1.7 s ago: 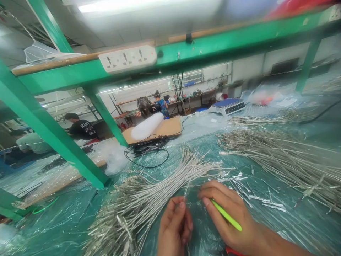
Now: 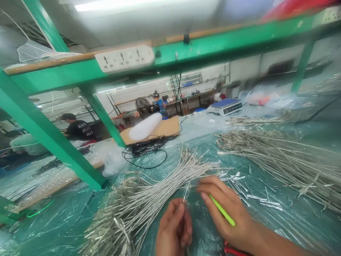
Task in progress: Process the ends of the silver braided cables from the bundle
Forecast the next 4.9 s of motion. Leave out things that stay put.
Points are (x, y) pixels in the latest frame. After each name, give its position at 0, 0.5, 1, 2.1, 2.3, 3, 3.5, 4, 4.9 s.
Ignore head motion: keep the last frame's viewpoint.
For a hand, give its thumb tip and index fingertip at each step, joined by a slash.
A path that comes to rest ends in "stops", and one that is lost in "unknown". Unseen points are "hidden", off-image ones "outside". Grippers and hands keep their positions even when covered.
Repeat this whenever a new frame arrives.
lime green pick tool: (221, 209) (221, 229) (210, 211) (204, 225) (200, 233) stops
left hand: (182, 201)/(187, 203) (180, 200)/(185, 203) (184, 203)/(190, 205) (190, 208)/(189, 204) (192, 210)/(190, 204) (196, 212)/(200, 204) (195, 213)/(198, 213) (187, 208)/(192, 218) (192, 209)/(199, 209)
right hand: (208, 194)/(197, 191) (205, 217)/(196, 222) (199, 205)/(196, 215) (210, 226)/(194, 223) (203, 216)/(188, 205) (192, 202)/(199, 212) (193, 200)/(203, 216) (196, 229)/(195, 242) (201, 201)/(190, 185)

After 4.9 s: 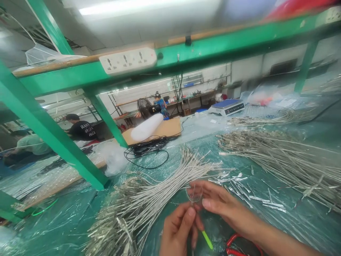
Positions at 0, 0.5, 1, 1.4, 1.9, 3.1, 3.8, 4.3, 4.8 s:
silver braided cable: (192, 208) (193, 209) (191, 208) (190, 208) (188, 207) (205, 219) (195, 211) (194, 213) (188, 215)
left hand: (194, 209)/(201, 210) (196, 209)/(202, 211) (194, 207)/(198, 211) (191, 206)/(197, 210) (192, 205)/(196, 206) (207, 219)/(215, 229) (197, 209)/(205, 219) (196, 209)/(203, 216) (188, 205)/(199, 213)
right hand: (203, 201)/(193, 186) (198, 204)/(198, 202) (203, 206)/(200, 210) (203, 197)/(203, 202) (206, 207)/(203, 209) (210, 172)/(210, 180) (197, 206)/(200, 208) (199, 200)/(203, 206) (203, 190)/(200, 190)

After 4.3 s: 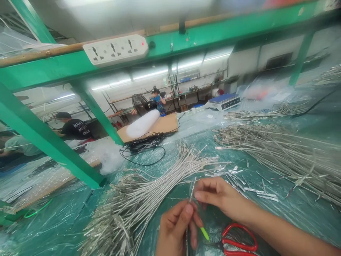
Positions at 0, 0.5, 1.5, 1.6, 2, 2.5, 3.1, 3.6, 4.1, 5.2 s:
left hand: (191, 204)/(199, 210) (183, 200)/(194, 208) (188, 205)/(200, 217) (188, 204)/(198, 214) (187, 202)/(196, 209) (194, 207)/(203, 227) (191, 202)/(198, 213) (184, 199)/(192, 206) (190, 204)/(197, 213) (194, 209)/(204, 218)
right hand: (195, 195)/(199, 201) (198, 185)/(196, 185) (196, 196)/(199, 205) (197, 195)/(200, 204) (204, 177)/(203, 175) (199, 210)/(193, 194) (197, 199)/(193, 202) (199, 192)/(196, 197) (203, 204)/(192, 180) (197, 204)/(200, 209)

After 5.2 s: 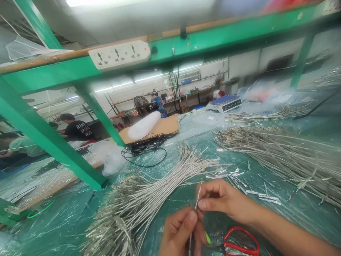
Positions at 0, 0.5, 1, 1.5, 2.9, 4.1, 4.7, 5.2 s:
lime green pick tool: (207, 236) (207, 236) (207, 236) (207, 236) (207, 236) (207, 236) (207, 236) (210, 189)
silver braided cable: (194, 213) (183, 210) (179, 212) (186, 210) (190, 210) (189, 211) (173, 207) (175, 204)
left hand: (196, 211)/(205, 220) (182, 202)/(192, 212) (179, 201)/(190, 210) (189, 205)/(194, 206) (189, 206)/(196, 222) (188, 205)/(196, 220) (175, 196)/(182, 204) (173, 196)/(182, 203)
right hand: (199, 206)/(201, 211) (203, 188)/(206, 196) (198, 203)/(192, 192) (197, 202)/(200, 206) (201, 191)/(203, 198) (196, 204)/(199, 211) (200, 212)/(206, 218) (207, 189)/(202, 188)

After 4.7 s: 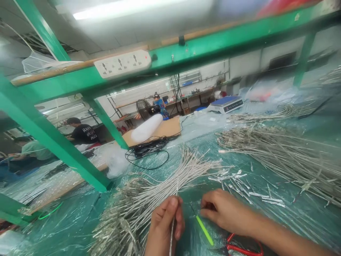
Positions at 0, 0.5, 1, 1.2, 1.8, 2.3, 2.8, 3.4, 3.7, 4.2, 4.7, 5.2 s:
lime green pick tool: (204, 229) (212, 190) (234, 201) (233, 210) (231, 204) (232, 204) (231, 195) (226, 193) (225, 195) (224, 201) (217, 209) (220, 200)
silver braided cable: (175, 208) (177, 205) (180, 206) (183, 207) (187, 208) (188, 208) (189, 207) (189, 207) (186, 206) (189, 209) (192, 212) (199, 215)
left hand: (177, 197)/(184, 205) (175, 198)/(185, 205) (179, 199)/(188, 204) (182, 202)/(190, 209) (187, 204)/(194, 208) (187, 204)/(195, 209) (190, 205)/(197, 209) (191, 205)/(195, 209) (189, 203)/(191, 208) (194, 208)/(194, 212) (194, 209)/(195, 213) (203, 214)/(201, 220)
right hand: (202, 213)/(208, 219) (209, 191)/(204, 189) (222, 190)/(205, 187) (204, 201)/(201, 213) (203, 196)/(206, 213) (203, 196)/(207, 215) (204, 192)/(203, 205) (204, 196)/(203, 207) (206, 188)/(210, 215) (203, 193)/(203, 201) (197, 205)/(200, 213) (200, 196)/(203, 204)

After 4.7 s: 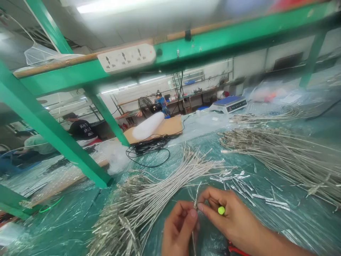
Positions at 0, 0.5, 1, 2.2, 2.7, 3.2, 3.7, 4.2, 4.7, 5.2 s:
lime green pick tool: (221, 210) (225, 201) (230, 186) (210, 190) (221, 184) (213, 193) (212, 195) (216, 194) stops
silver braided cable: (194, 212) (201, 215) (194, 213) (191, 214) (190, 211) (198, 213) (198, 210) (193, 213) (201, 216) (198, 214)
left hand: (196, 209)/(197, 213) (206, 215)/(203, 220) (193, 205)/(201, 212) (189, 209)/(199, 218) (192, 207)/(193, 213) (198, 209)/(201, 218) (201, 211)/(198, 218) (194, 206)/(199, 213) (197, 213)/(205, 229) (193, 210)/(202, 225)
right hand: (200, 205)/(202, 213) (203, 196)/(206, 204) (207, 180)/(209, 188) (202, 199)/(209, 207) (206, 186)/(211, 196) (200, 199)/(208, 212) (200, 198)/(214, 210) (202, 194)/(216, 207) (207, 206)/(198, 198) (200, 202)/(208, 209)

